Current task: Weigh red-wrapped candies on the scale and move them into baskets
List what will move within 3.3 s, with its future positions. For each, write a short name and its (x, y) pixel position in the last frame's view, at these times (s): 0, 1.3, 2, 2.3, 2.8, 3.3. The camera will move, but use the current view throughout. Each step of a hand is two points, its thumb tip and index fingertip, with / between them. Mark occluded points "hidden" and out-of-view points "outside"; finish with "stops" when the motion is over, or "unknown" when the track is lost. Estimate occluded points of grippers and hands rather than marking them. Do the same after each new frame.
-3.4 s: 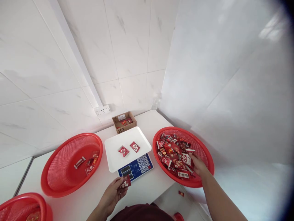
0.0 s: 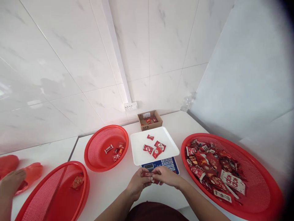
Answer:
dark red candy packet: (153, 178) (154, 147) (152, 142) stops
left hand: (153, 179)/(148, 173) (150, 171)/(147, 172) (150, 174)/(148, 175) (149, 175)/(147, 175) (145, 182)/(142, 179) (145, 188)/(144, 184)
right hand: (152, 176)/(151, 178) (159, 152)/(156, 152) (161, 152)/(158, 146) (156, 156)/(153, 148) (164, 158)/(162, 152) (188, 175)/(188, 165)

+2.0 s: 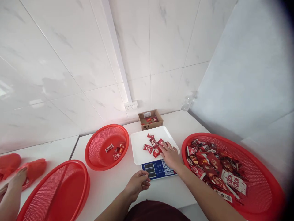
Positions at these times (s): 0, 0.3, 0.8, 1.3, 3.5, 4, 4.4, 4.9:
red and white candy packet: hidden hidden hidden hidden (213, 152) (198, 151) (185, 150) (169, 149)
left hand: (150, 174)/(148, 175) (150, 174)/(148, 175) (145, 181)/(143, 178) (145, 187)/(144, 183) (147, 179)/(145, 179) (149, 182)/(147, 181) (150, 184)/(147, 182) (147, 187)/(145, 184)
right hand: (162, 152)/(159, 146) (157, 155)/(154, 147) (165, 158)/(163, 151) (189, 174)/(188, 165) (213, 147)/(212, 147) unknown

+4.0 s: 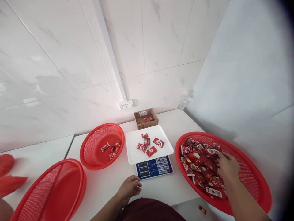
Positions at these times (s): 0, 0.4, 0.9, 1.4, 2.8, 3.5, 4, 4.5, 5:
red plastic basket: (102, 146) (102, 146) (102, 146) (102, 146) (102, 146) (102, 146) (99, 161) (76, 198) (41, 200)
red plastic basket: (51, 192) (51, 192) (51, 192) (51, 192) (51, 192) (51, 192) (37, 201) (84, 146) (96, 148)
red and white candy packet: (191, 150) (178, 149) (163, 148) (163, 149) (158, 157) (188, 170) hidden hidden hidden
left hand: (142, 182)/(140, 181) (143, 183)/(140, 182) (139, 186)/(138, 183) (139, 186)/(138, 183) (139, 187)/(137, 184) (110, 160)/(104, 152) (79, 170)/(74, 167) (72, 170)/(81, 162) (77, 169)/(86, 164)

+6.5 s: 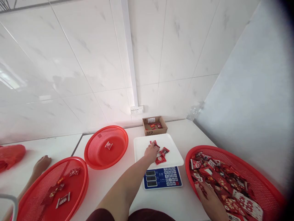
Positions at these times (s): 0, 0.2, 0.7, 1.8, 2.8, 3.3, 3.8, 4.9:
dark red candy packet: (156, 147) (143, 149) (105, 157) stops
red candy with white print: hidden hidden hidden hidden hidden hidden (213, 170) (160, 153)
left hand: (158, 152)/(160, 151) (148, 150)/(152, 150) (144, 146)/(147, 141) (162, 158)/(161, 150) (118, 145)/(117, 142) (151, 172)/(154, 171) (161, 180)/(161, 180) (146, 165)/(146, 168)
right hand: (196, 186)/(196, 183) (195, 186)/(196, 183) (195, 186)/(195, 183) (196, 185)/(195, 183) (198, 182)/(196, 177) (207, 187)/(200, 176) (205, 172)/(207, 169) (159, 155)/(164, 147)

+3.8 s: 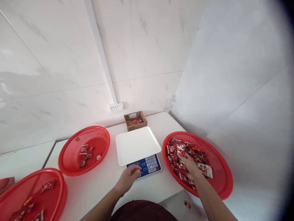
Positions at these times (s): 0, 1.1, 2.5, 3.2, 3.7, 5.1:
red candy with white print: (181, 151) (129, 145) (134, 144) stops
red and yellow candy packet: hidden hidden (180, 153) (142, 139) stops
long dark red candy packet: hidden (125, 158) (130, 168) (129, 168) (133, 178) (143, 146)
red candy with white emblem: hidden (129, 172) (128, 182) (127, 182) (129, 191) (135, 187)
left hand: (141, 170)/(142, 170) (128, 159)/(128, 162) (131, 171)/(130, 173) (129, 171)/(129, 174) (135, 181)/(134, 186) (137, 178)/(134, 182)
right hand: (176, 154)/(177, 151) (139, 148)/(144, 140) (181, 156)/(184, 155) (150, 143)/(150, 143) (165, 166)/(162, 164) (155, 176)/(153, 174)

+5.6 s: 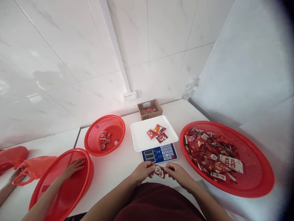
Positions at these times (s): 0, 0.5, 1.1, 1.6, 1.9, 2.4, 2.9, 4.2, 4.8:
red candy with white emblem: (159, 171) (153, 144) (151, 141) (150, 139) stops
dark red candy packet: (181, 163) (187, 163) (192, 162) (188, 172) (174, 169) (170, 172) (169, 165) (205, 151) hidden
left hand: (158, 165)/(156, 169) (152, 142)/(150, 134) (159, 138)/(162, 133) (169, 158)/(171, 157) (176, 171)/(175, 173) (170, 167)/(168, 174) (166, 160)/(165, 170) (156, 159)/(153, 165) (157, 161)/(155, 165)
right hand: (164, 167)/(167, 172) (180, 160)/(179, 163) (186, 159)/(185, 161) (184, 156)/(182, 155) (174, 156)/(170, 153) (171, 164)/(169, 175) (172, 161)/(168, 168) (204, 153)/(205, 147) (214, 146)/(216, 145)

